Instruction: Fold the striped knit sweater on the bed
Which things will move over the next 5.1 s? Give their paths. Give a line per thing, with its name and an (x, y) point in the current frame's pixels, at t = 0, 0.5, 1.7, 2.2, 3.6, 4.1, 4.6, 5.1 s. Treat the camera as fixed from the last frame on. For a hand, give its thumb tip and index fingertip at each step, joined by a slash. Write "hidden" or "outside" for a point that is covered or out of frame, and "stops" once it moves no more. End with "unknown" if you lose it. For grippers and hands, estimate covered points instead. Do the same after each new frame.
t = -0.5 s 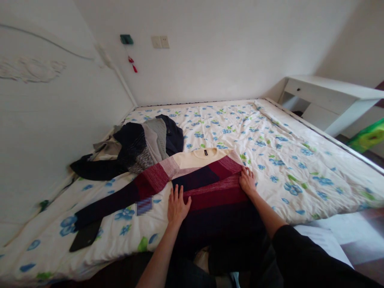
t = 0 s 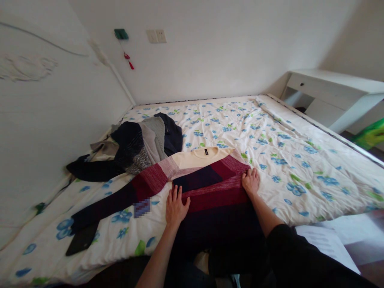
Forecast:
left hand: (187, 197)/(181, 186) (179, 177)/(177, 177) (191, 188)/(191, 177) (190, 188)/(190, 178) (100, 225)/(100, 220) (113, 161)/(107, 151) (197, 185)/(201, 175) (175, 182)/(171, 174)
right hand: (246, 173)/(249, 169) (245, 173)/(247, 168) (236, 160)/(231, 153) (234, 154)/(231, 151) (238, 206)/(239, 194) (237, 202)/(238, 190) (237, 201)/(237, 189) (242, 180)/(240, 175)

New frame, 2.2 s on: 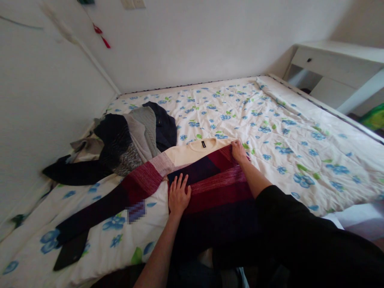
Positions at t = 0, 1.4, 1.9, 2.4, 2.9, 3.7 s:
left hand: (188, 186)/(187, 175) (84, 239)/(85, 232) (85, 167)/(77, 154) (195, 184)/(199, 172) (170, 181)/(166, 173) (168, 180)/(167, 182)
right hand: (234, 145)/(231, 142) (241, 202)/(241, 189) (240, 198)/(240, 185) (239, 197)/(239, 184) (244, 174)/(242, 168) (249, 155)/(247, 153)

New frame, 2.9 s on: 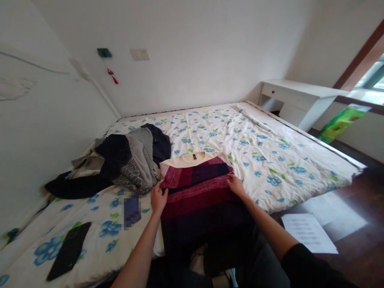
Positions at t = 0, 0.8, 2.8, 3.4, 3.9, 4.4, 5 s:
striped knit sweater: (201, 196) (201, 195) (204, 201) (203, 197) (201, 193) (201, 194) (201, 178)
left hand: (166, 188)/(162, 182) (163, 189)/(162, 190) (171, 245)/(163, 241) (162, 201)/(158, 204) (167, 176)/(168, 180) unknown
right hand: (228, 179)/(227, 175) (232, 164)/(232, 162) unknown

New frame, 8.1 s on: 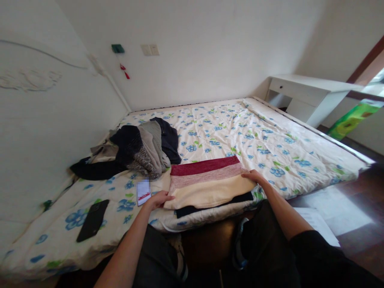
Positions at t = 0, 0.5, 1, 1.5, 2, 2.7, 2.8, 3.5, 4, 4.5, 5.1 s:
left hand: (179, 199)/(173, 197) (178, 175)/(174, 178) (176, 166)/(175, 169) (178, 170)/(177, 168) (191, 205)/(198, 202) (201, 186)/(203, 178) (204, 181)/(204, 173) (186, 172)/(180, 165) (185, 172)/(179, 166) (185, 172)/(179, 166) (177, 180)/(172, 174)
right hand: (242, 175)/(245, 175) (239, 166)/(242, 166) (234, 161)/(236, 164) (236, 160)/(235, 158) (234, 198)/(229, 198) (223, 181)/(219, 176) (220, 179)/(217, 172) (193, 171)/(196, 161) (210, 166)/(212, 160) (232, 163)/(236, 157) (239, 171)/(242, 175)

